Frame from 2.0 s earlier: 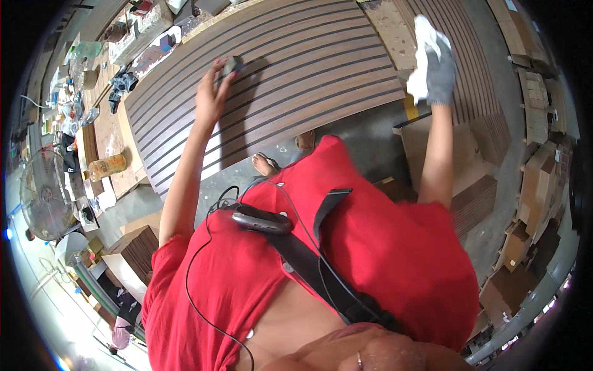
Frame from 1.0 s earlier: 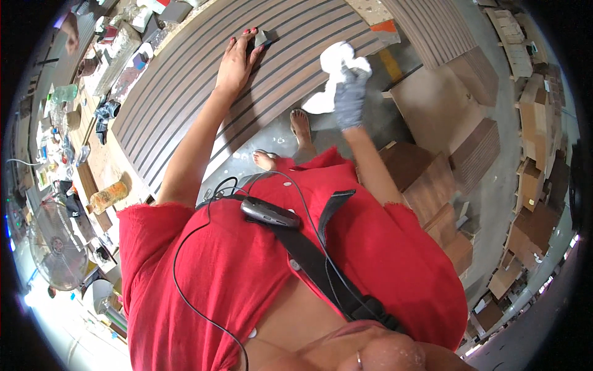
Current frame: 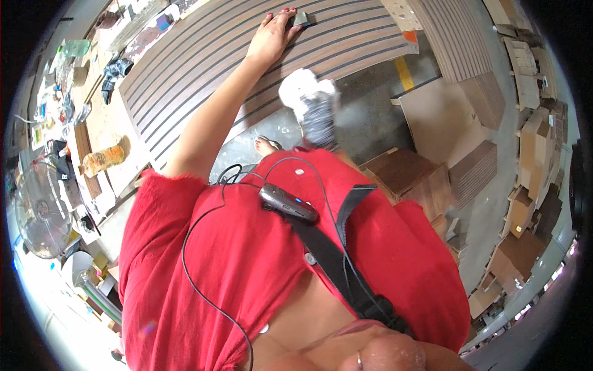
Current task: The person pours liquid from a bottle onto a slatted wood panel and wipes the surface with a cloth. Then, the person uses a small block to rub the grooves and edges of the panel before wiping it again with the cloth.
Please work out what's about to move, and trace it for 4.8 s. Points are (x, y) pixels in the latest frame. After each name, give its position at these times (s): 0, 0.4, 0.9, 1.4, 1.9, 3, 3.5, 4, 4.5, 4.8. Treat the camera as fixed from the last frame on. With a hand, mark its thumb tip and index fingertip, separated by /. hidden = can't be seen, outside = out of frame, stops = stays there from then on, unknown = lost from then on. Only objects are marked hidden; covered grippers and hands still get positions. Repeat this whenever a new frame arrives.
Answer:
white cloth: (302, 90) (342, 64) (256, 109) (195, 152) (225, 130) (404, 16) outside stops
small blue and grey block: (300, 19) (187, 70) (164, 93) (162, 92) (163, 91) (157, 97) (253, 72) (280, 83) (198, 172) (182, 183)
left hand: (296, 28)/(289, 12) (193, 78)/(183, 63) (165, 103)/(155, 90) (166, 100)/(156, 89) (165, 101)/(155, 87) (161, 105)/(152, 95) (256, 87)/(242, 72) (210, 105)/(195, 82) (178, 166)/(155, 135) (179, 165)/(155, 134)
right hand: (310, 96)/(313, 86) (342, 80)/(339, 72) (263, 136)/(250, 128) (196, 179)/(183, 171) (230, 156)/(218, 148) (412, 3)/outside (279, 64)/(267, 52) (288, 81)/(270, 88) (200, 173)/(199, 163) (181, 192)/(184, 177)

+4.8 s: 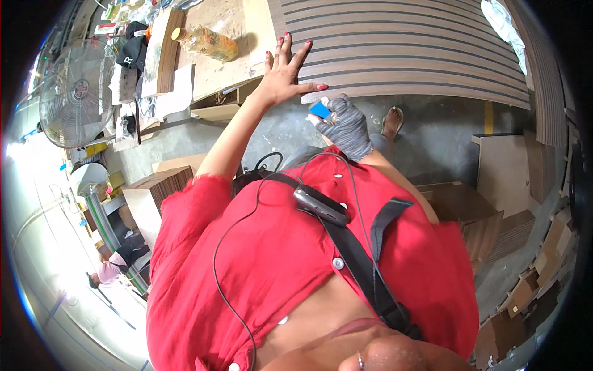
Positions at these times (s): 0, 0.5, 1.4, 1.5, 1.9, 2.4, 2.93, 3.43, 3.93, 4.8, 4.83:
small blue and grey block: (320, 109) (330, 107) (420, 98) (428, 98) (456, 100) (493, 105) (533, 117) (501, 50) (373, 40) (290, 80) (291, 80)
right hand: (313, 119)/(327, 104) (320, 112)/(332, 101) (409, 98)/(424, 95) (414, 98)/(429, 96) (447, 99)/(461, 98) (488, 104)/(498, 106) (532, 114)/(535, 118) (509, 50)/(499, 41) (382, 34)/(368, 38) (297, 81)/(284, 80) (295, 77)/(282, 75)

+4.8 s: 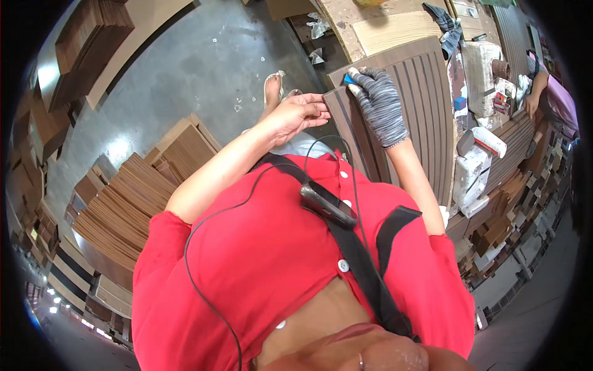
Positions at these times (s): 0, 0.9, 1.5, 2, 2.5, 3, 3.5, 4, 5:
small blue and grey block: (349, 81) (362, 73) (372, 71) (436, 48) (439, 79) (422, 106) (431, 85) stops
left hand: (320, 109)/(328, 101) (323, 106)/(329, 103) (324, 97)/(327, 102) (322, 95)/(324, 101) (317, 77)/(312, 78) (420, 126)/(433, 104) (423, 91)/(432, 80) stops
right hand: (354, 85)/(353, 71) (368, 81)/(367, 68) (377, 80)/(376, 66) (438, 51)/(439, 43) (448, 87)/(436, 73) (420, 111)/(413, 101) (495, 123)/(501, 119) (506, 94)/(507, 90) (500, 109)/(501, 111)

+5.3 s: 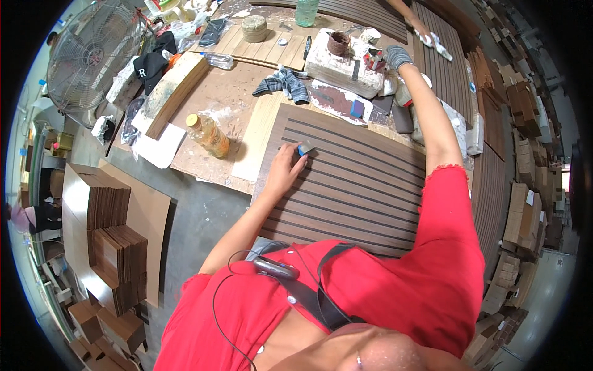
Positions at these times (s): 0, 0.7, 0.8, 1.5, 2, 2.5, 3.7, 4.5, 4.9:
metal scraper blade: hidden hidden (383, 59) (391, 83) (315, 147) (314, 149) (316, 151) (313, 153) (311, 155)
right hand: (385, 53)/(387, 54) (388, 55)/(389, 57) (388, 60)/(390, 63) (398, 86)/(395, 90) (327, 153)/(323, 144) (324, 161)/(322, 156) (327, 150)/(320, 148) (322, 166)/(320, 160) (321, 167)/(320, 162)

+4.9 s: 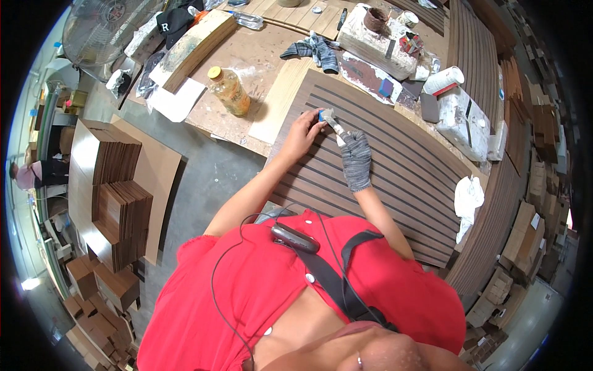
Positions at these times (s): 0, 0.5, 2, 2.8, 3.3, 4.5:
metal scraper blade: (335, 125) (337, 117) (339, 121) (343, 117) (411, 78) hidden
right hand: (343, 139)/(342, 134) (347, 133)/(346, 127) (349, 122)/(344, 123) (355, 123)/(349, 119) (405, 78)/(403, 72) (422, 108)/(428, 102)

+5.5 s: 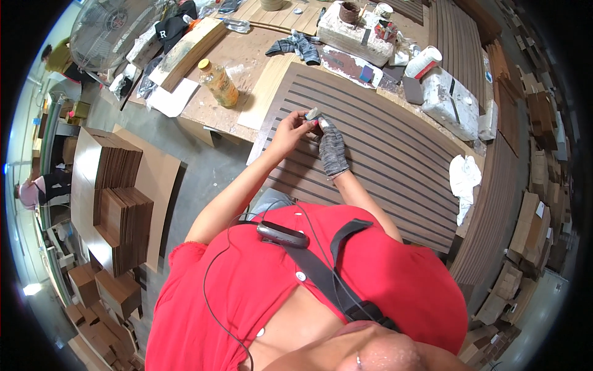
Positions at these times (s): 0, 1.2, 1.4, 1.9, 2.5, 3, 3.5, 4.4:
small blue and grey block: (313, 115) (382, 74) (378, 72) (373, 70) (374, 72) (379, 75) (269, 141) (250, 172)
left hand: (313, 122)/(313, 115) (234, 249)/(232, 247) (234, 252)/(231, 251) (232, 256)/(231, 254) (236, 250)/(235, 249) (260, 204)/(258, 201) (273, 171)/(270, 169) (274, 168)/(271, 167)
right hand: (321, 120)/(312, 118) (382, 78)/(383, 66) (378, 76)/(380, 64) (373, 73)/(375, 65) (377, 73)/(377, 65) (380, 65)/(375, 65) (274, 140)/(268, 133) (257, 175)/(251, 165)

